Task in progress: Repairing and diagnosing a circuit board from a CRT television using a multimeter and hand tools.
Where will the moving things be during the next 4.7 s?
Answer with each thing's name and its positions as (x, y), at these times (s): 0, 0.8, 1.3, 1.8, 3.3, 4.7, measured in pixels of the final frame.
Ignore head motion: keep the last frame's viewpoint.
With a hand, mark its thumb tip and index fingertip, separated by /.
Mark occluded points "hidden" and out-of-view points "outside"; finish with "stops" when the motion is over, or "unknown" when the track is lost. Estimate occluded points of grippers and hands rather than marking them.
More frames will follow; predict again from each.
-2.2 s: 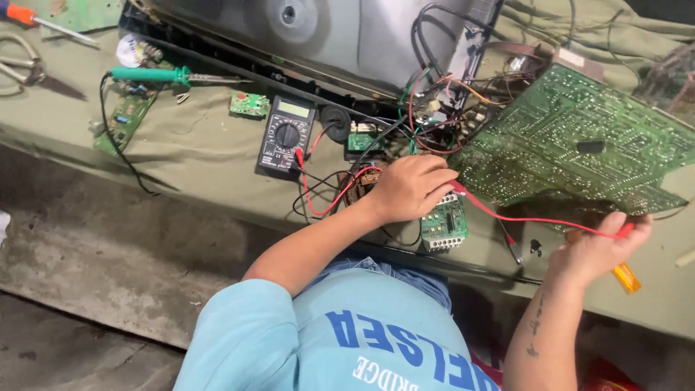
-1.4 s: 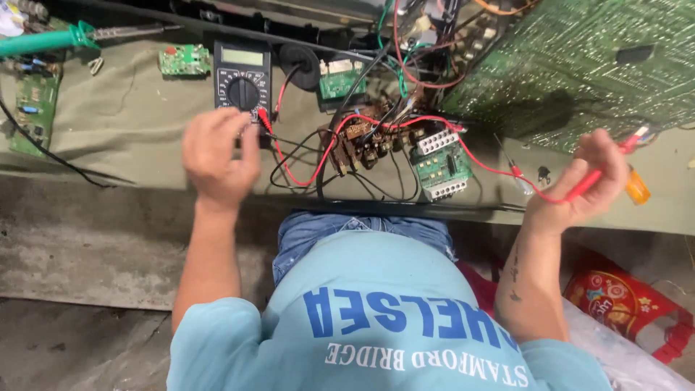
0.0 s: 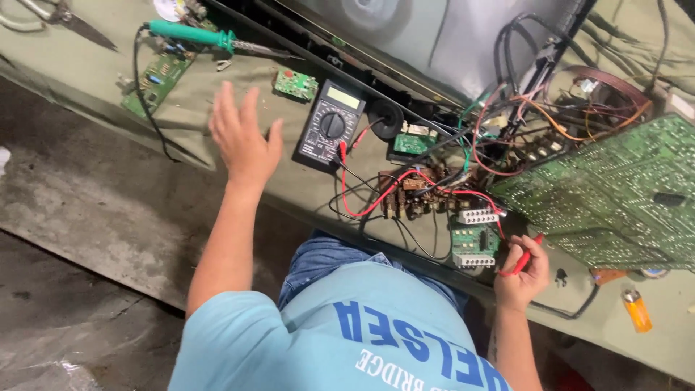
red multimeter probe: (526, 256) (526, 251) (522, 250) (523, 252) (516, 257) outside
left hand: (277, 119)/(254, 89) (198, 51)/(160, 27) (207, 57)/(168, 30) (211, 61)/(167, 30) (213, 63)/(177, 39) (564, 171)/(569, 124)
right hand: (518, 242)/(525, 237) (519, 242)/(524, 235) (512, 241)/(518, 235) (513, 245)/(518, 237) (503, 247)/(510, 240) (688, 249)/outside

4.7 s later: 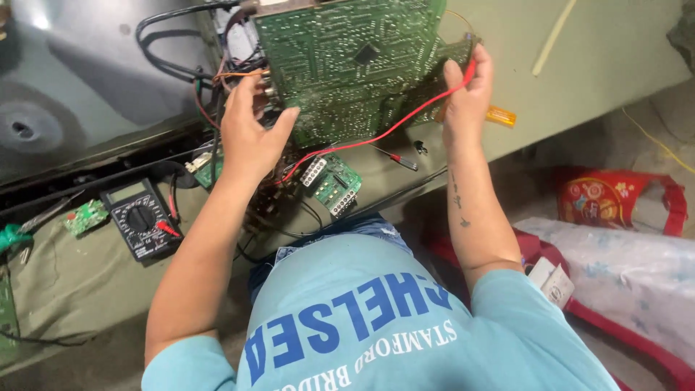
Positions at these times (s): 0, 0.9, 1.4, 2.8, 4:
large TV main circuit board: (358, 71) (383, 94) (391, 123) (402, 187) (403, 194)
red multimeter probe: (470, 71) (476, 93) hidden (504, 135) (501, 142)
left hand: (293, 110)/(262, 74) (301, 136)/(266, 105) (307, 166)/(295, 140) (317, 208)/(322, 198) outside
right hand: (449, 64)/(474, 45) (469, 96)/(471, 83) (484, 112)/(482, 120) (503, 170)/(487, 138) (488, 159)/(486, 144)

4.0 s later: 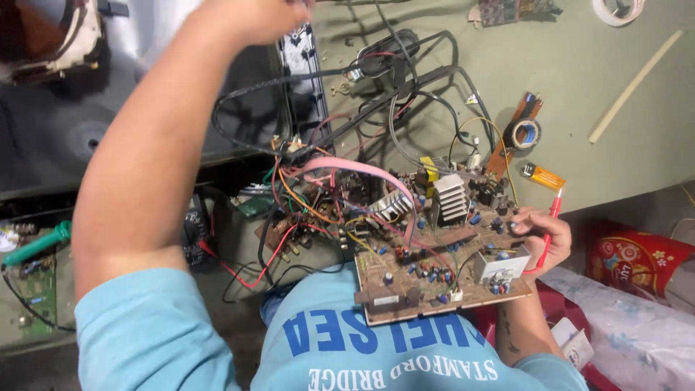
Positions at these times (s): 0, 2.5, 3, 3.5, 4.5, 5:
large TV main circuit board: (437, 248) (433, 265) (434, 257) (433, 257) (436, 247) (440, 247)
red multimeter probe: (551, 223) (545, 231) (548, 227) (546, 228) (555, 219) (560, 211)
small oval metal speaker: hidden hidden (315, 38) (313, 48) outside outside
right hand: (534, 238)/(533, 219) (525, 237)/(528, 226) (526, 240)/(531, 224) (524, 241)/(530, 225) (531, 229)/(534, 212) (535, 217)/(541, 204)

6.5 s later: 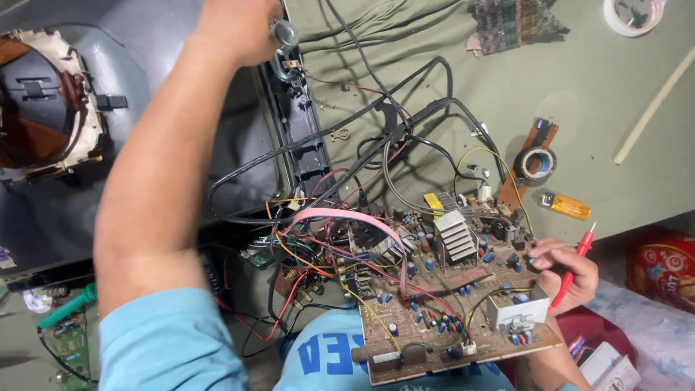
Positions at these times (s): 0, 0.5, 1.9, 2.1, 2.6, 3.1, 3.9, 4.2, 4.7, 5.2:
large TV main circuit board: (451, 299) (454, 303) (463, 290) (464, 290) (460, 288) (456, 293) (462, 294) (462, 294) (448, 233) (447, 249)
red multimeter probe: (576, 264) (582, 265) (589, 241) (589, 241) (584, 245) (583, 243) (586, 246) (584, 245) (579, 199) (588, 214)
small oval metal speaker: (283, 40) (290, 47) (291, 67) (292, 68) (283, 43) (281, 42) (286, 56) (288, 57) (293, 59) (263, 41)
left hand: (273, 40)/(273, 26) (278, 59)/(285, 39) (263, 49)/(281, 41) (266, 49)/(282, 42) (276, 52)/(264, 41) (282, 51)/(258, 31) (264, 52)/(275, 34) (265, 50)/(275, 32) (266, 46)/(277, 36) (227, 36)/(209, 24)
right hand: (545, 273)/(555, 254) (552, 280)/(561, 259) (551, 278)/(567, 232) (547, 265)/(568, 233) (545, 268)/(563, 237) (546, 259)/(557, 237) (552, 262)/(563, 237) (550, 261)/(560, 234) (554, 214)/(563, 194) (571, 237)/(572, 211)

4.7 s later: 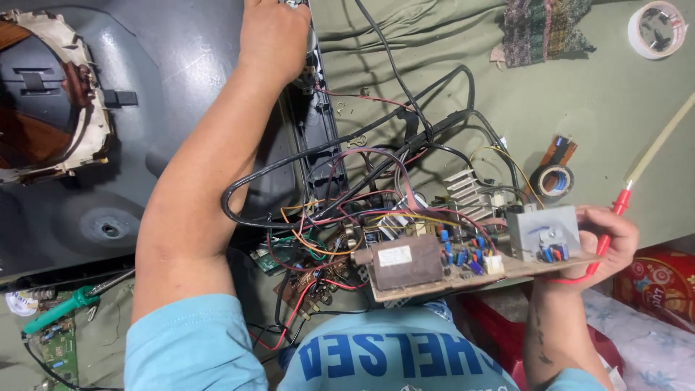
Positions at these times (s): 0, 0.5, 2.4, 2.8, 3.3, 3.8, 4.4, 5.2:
large TV main circuit board: (469, 250) (467, 266) (478, 223) (474, 279) (443, 266) (418, 298) (406, 321) (410, 326)
red multimeter probe: (611, 226) (619, 241) hidden (585, 230) (562, 223) (533, 230) (568, 287) (496, 221)
left hand: (284, 41)/(296, 32) (258, 34)/(239, 20) (386, 281)/(366, 229) (370, 299)/(360, 242) (342, 310)/(337, 253) (319, 333)/(313, 271) (310, 343)/(310, 273) (315, 336)/(311, 275)
right hand: (587, 240)/(592, 218) (601, 264)/(601, 236) (613, 225)/(606, 189) (589, 251)/(582, 248) (572, 250)/(557, 246) (546, 261)/(530, 249) (544, 341)/(549, 254) (531, 207)/(519, 186)

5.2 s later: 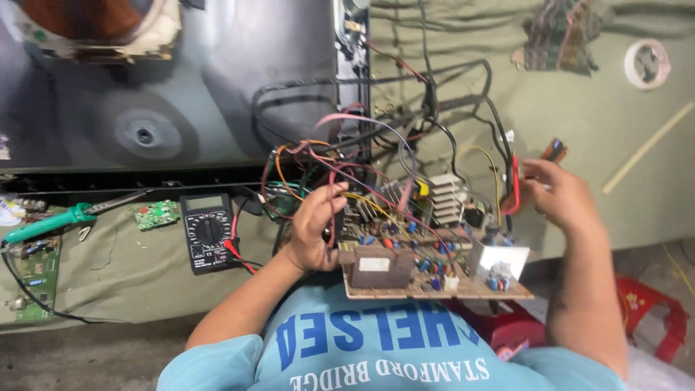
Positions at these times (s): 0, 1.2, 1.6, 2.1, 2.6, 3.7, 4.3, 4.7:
large TV main circuit board: (432, 252) (423, 250) (420, 252) (419, 252) (417, 254) (413, 257) stops
small oval metal speaker: (353, 13) outside outside outside outside outside stops
right hand: (532, 182)/(523, 164) outside (350, 14)/outside outside (350, 9)/outside (351, 14)/outside stops

